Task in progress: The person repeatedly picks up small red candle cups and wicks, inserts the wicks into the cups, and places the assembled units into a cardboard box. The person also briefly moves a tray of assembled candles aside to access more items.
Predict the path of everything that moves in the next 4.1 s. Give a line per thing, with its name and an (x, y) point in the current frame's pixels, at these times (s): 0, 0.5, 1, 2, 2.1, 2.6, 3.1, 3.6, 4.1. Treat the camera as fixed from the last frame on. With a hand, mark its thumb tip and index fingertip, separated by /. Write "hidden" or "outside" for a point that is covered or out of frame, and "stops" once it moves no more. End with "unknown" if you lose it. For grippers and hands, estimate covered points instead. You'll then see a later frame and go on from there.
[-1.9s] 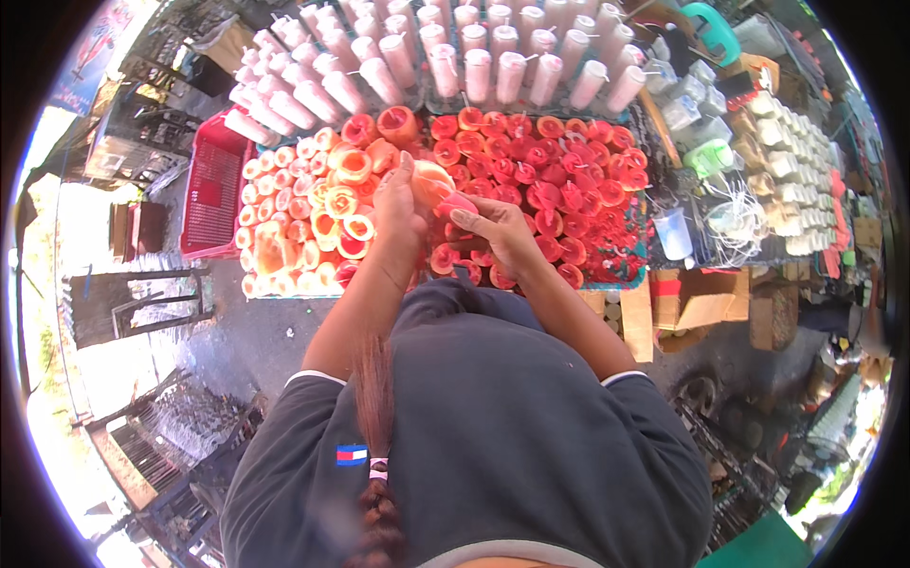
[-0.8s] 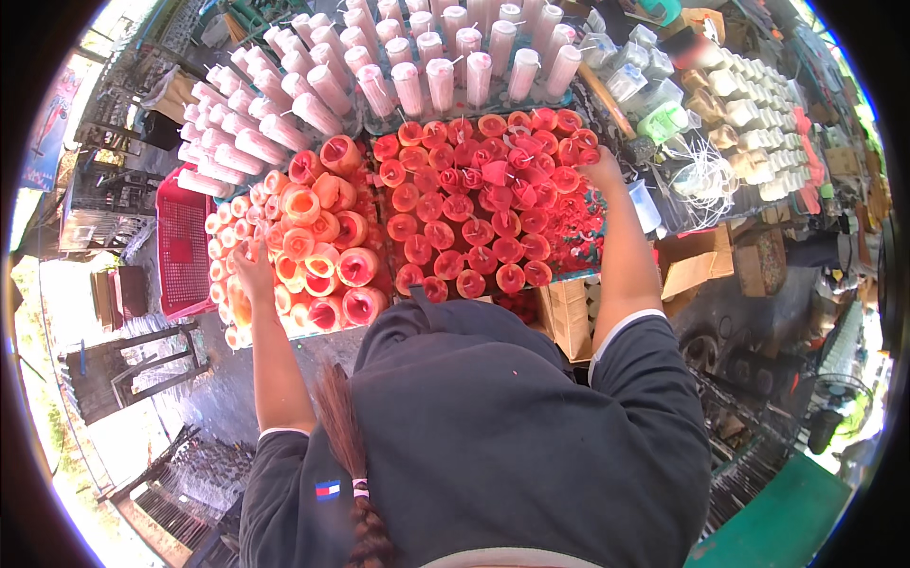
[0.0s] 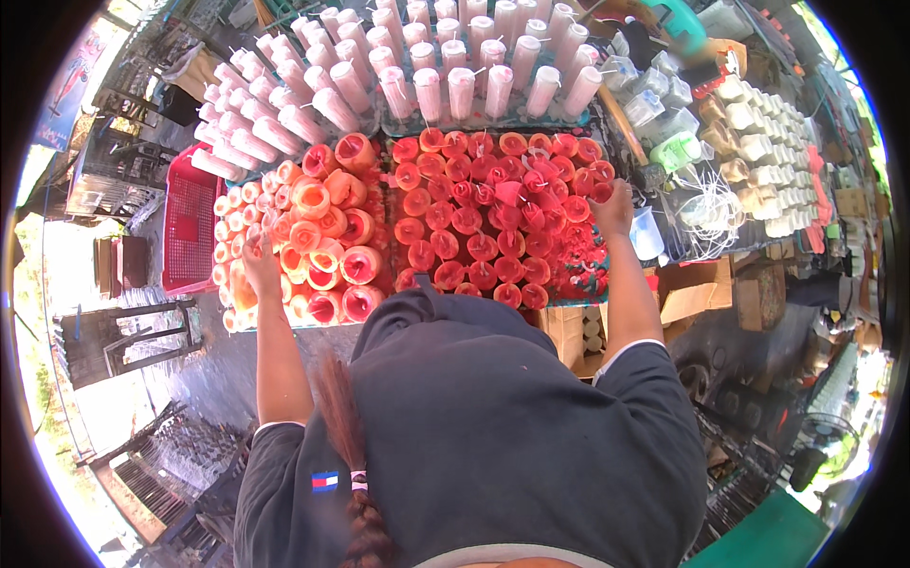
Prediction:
orange rubber candle mold: (601, 190) (599, 192) (600, 185) (452, 226) (446, 212) (452, 194) (448, 196) (487, 208) (452, 207)
red rose candle: (603, 190) (601, 193) (610, 185) (472, 211) (463, 204) (470, 185) (468, 197) (505, 209) (466, 204)
left hand: (263, 233)/(258, 237) (254, 242)/(253, 246) (307, 205)/(305, 201) (449, 208)/(458, 199) (445, 193)/(459, 193) (451, 184)/(462, 164) (430, 164)/(452, 166) (474, 199)/(485, 222) (449, 195)/(466, 187)
right hand: (588, 199)/(609, 184) (590, 204)/(609, 180) (591, 192)/(610, 175) (492, 211)/(474, 191) (486, 201)/(477, 187) (487, 183)/(483, 164) (485, 188)/(490, 183) (521, 201)/(507, 208) (486, 201)/(475, 212)

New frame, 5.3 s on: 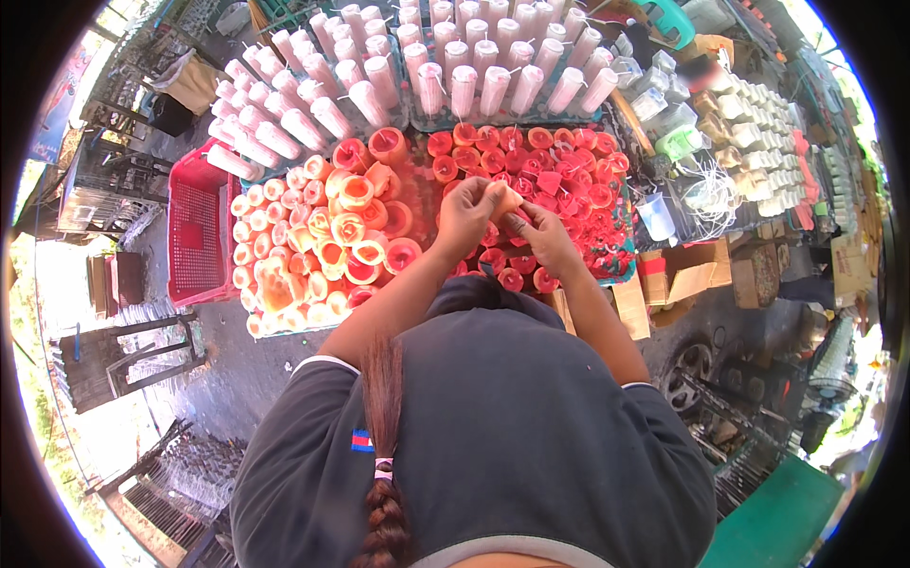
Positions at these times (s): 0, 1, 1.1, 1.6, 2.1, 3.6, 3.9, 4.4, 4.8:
orange rubber candle mold: (503, 200) (484, 195) (484, 193) (428, 161) (289, 213) hidden hidden hidden hidden
red rose candle: (515, 217) (509, 214) (508, 211) (509, 223) (541, 205) stops
orange rubber candle mold: hidden hidden hidden hidden hidden (617, 172) (621, 177) (623, 176) (636, 134)
red rose candle: hidden hidden hidden hidden hidden hidden hidden (627, 178) (644, 131)
left hand: (500, 186)/(502, 190) (503, 190)/(493, 198) (498, 183)/(493, 193) (407, 138)/(416, 153) (304, 208)/(286, 216) (360, 222)/(354, 213) (382, 210)/(395, 207) (394, 205)/(402, 202) (404, 207)/(412, 205)
right hand: (509, 213)/(499, 204) (503, 217)/(509, 188) (502, 216)/(510, 184) (504, 219)/(508, 188) (528, 218)/(541, 192) (614, 177)/(625, 167) (615, 177)/(625, 176) (612, 173)/(623, 182) (630, 137)/(648, 139)

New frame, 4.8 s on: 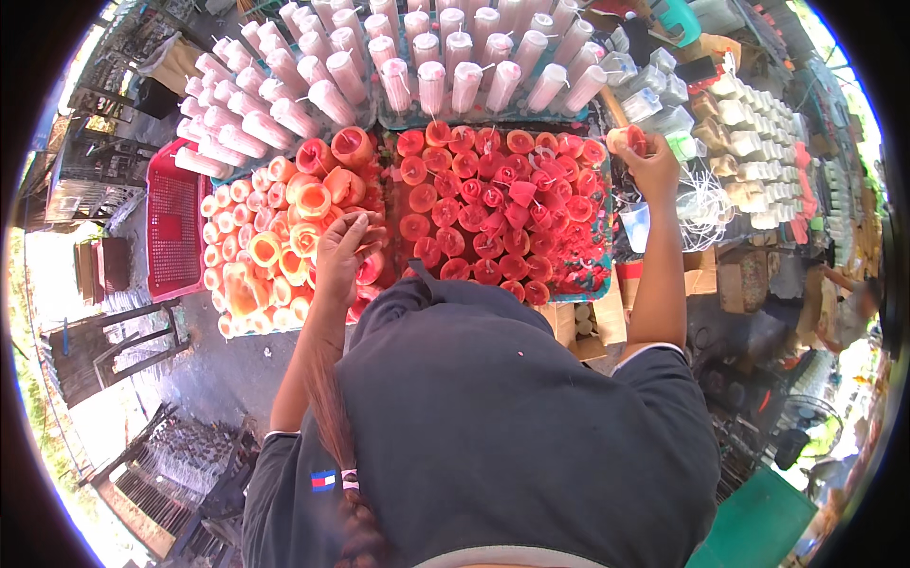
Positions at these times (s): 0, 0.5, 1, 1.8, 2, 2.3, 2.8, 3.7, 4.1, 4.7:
orange rubber candle mold: (626, 142) (521, 203) (457, 216) (482, 197) (499, 201) (493, 189) (471, 181) (470, 182) (450, 188) (480, 204)
red rose candle: (634, 139) (516, 201) (448, 218) (490, 196) (510, 201) (502, 189) (478, 184) (476, 185) (454, 196) (511, 214)
left hand: (362, 218)/(372, 214) (482, 217)/(473, 205) (440, 209)/(443, 206) (480, 188)/(487, 187) (500, 191)/(508, 183) (493, 188)/(495, 172) (465, 183)/(471, 168) (467, 183)/(472, 167) (430, 166)/(449, 168) (463, 187)/(484, 197)
right hand: (618, 146)/(638, 149) (505, 226)/(525, 195) (590, 256)/(613, 246) (606, 261)/(615, 261) (562, 216)/(562, 201) (514, 191)/(512, 170) (487, 199)/(489, 174) (491, 188)/(485, 169) (479, 195)/(479, 181) (508, 191)/(491, 196)

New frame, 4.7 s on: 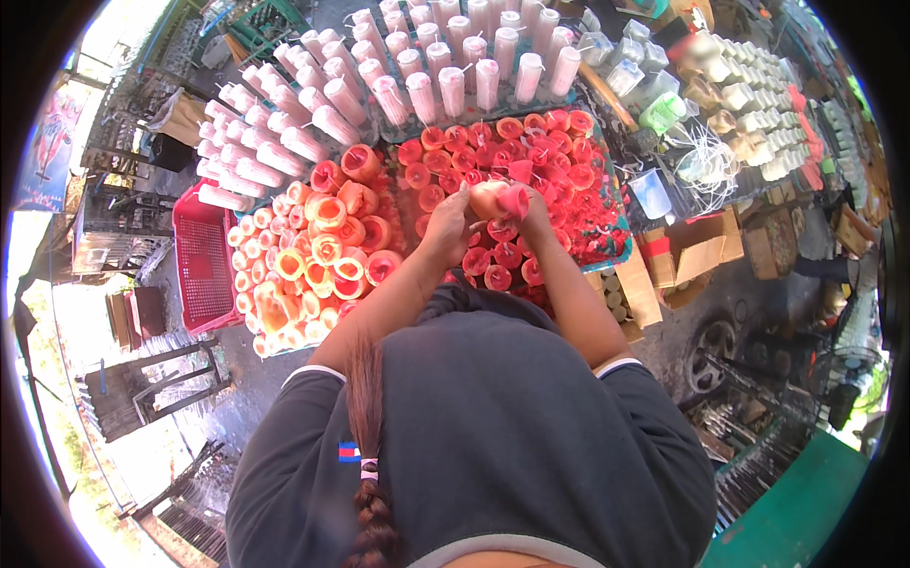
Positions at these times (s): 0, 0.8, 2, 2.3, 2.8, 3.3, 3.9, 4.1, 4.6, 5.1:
orange rubber candle mold: (488, 200) (467, 198) (486, 223) (486, 225) (486, 225) (486, 225) (476, 229) (481, 229) (562, 167) (364, 245)
red rose candle: (515, 200) (484, 230) (467, 218) (359, 225) (288, 258) (296, 294) (438, 223) (414, 220) (488, 205) hidden
orange rubber candle mold: hidden hidden hidden hidden (588, 166) (609, 179) (593, 189) (587, 193) (565, 207) (448, 243)
left hand: (464, 182)/(486, 189) (442, 165)/(458, 172) (482, 219)/(478, 193) (378, 218)/(356, 210) (296, 249)/(288, 246) (305, 281)/(292, 279) (454, 220)/(451, 218) (434, 223)/(423, 212) (502, 216)/(489, 195) (362, 236)/(360, 228)
right hand: (508, 179)/(493, 188) (492, 234)/(474, 198) (484, 230)/(486, 186) (583, 179)/(592, 153) (580, 185)/(583, 163) (605, 171)/(606, 168) (490, 241)/(480, 207) (485, 241)/(473, 208) (546, 184)/(559, 151) (433, 239)/(437, 209)

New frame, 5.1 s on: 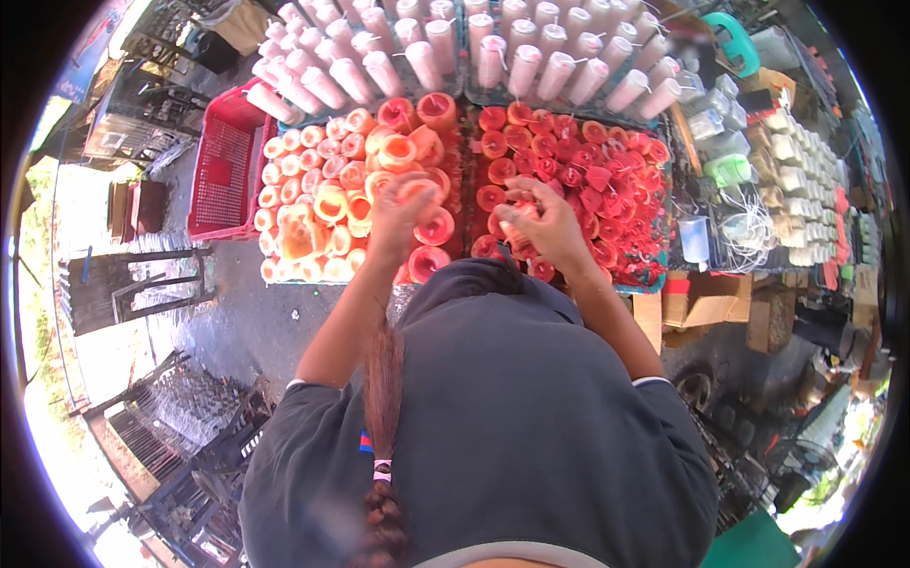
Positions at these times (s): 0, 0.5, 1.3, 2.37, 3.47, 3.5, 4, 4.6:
orange rubber candle mold: (414, 195) (319, 154) hidden hidden hidden hidden hidden hidden
orange rubber candle mold: (515, 220) (538, 202) (562, 190) (561, 178) (545, 203) (541, 202) (530, 178) (529, 181)
red rose candle: (525, 214) (550, 199) (563, 187) (561, 185) (563, 222) (559, 222) (537, 221) (571, 192)
left hand: (426, 185)/(423, 176) (333, 151)/(311, 146) (553, 181)/(553, 177) (544, 173)/(554, 161) (538, 174)/(557, 191) (542, 181)/(552, 190) (535, 160)/(528, 161) (547, 178)/(537, 166)
right hand: (502, 212)/(511, 183) (526, 209)/(548, 180) (575, 192)/(564, 175) (578, 191)/(580, 163) (570, 192)/(545, 197) (571, 191)/(545, 199) (536, 228)/(526, 212) (563, 203)/(574, 180)

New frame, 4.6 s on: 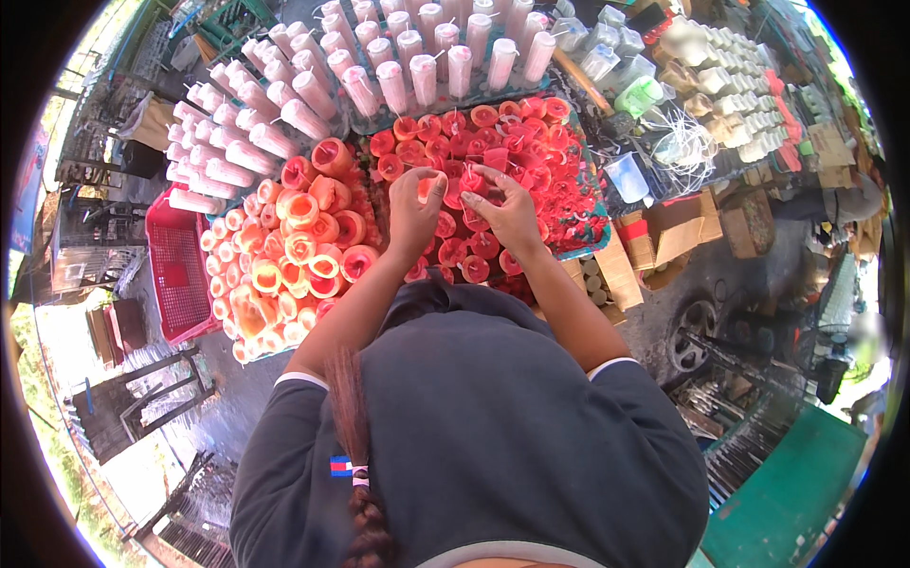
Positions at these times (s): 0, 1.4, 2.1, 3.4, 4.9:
orange rubber candle mold: (429, 190) (411, 201) (264, 227) hidden hidden
orange rubber candle mold: hidden (568, 142) (558, 118) (424, 179) (430, 170)
red rose candle: hidden (570, 138) (547, 108) (424, 176) (437, 184)
left hand: (445, 181)/(434, 173) (449, 218)/(430, 184) (275, 227)/(258, 220) (417, 176)/(416, 162) (420, 168)/(427, 159)
right hand: (468, 199)/(473, 172) (553, 143)/(565, 131) (558, 130)/(572, 109) (440, 167)/(423, 167) (445, 162)/(438, 153)

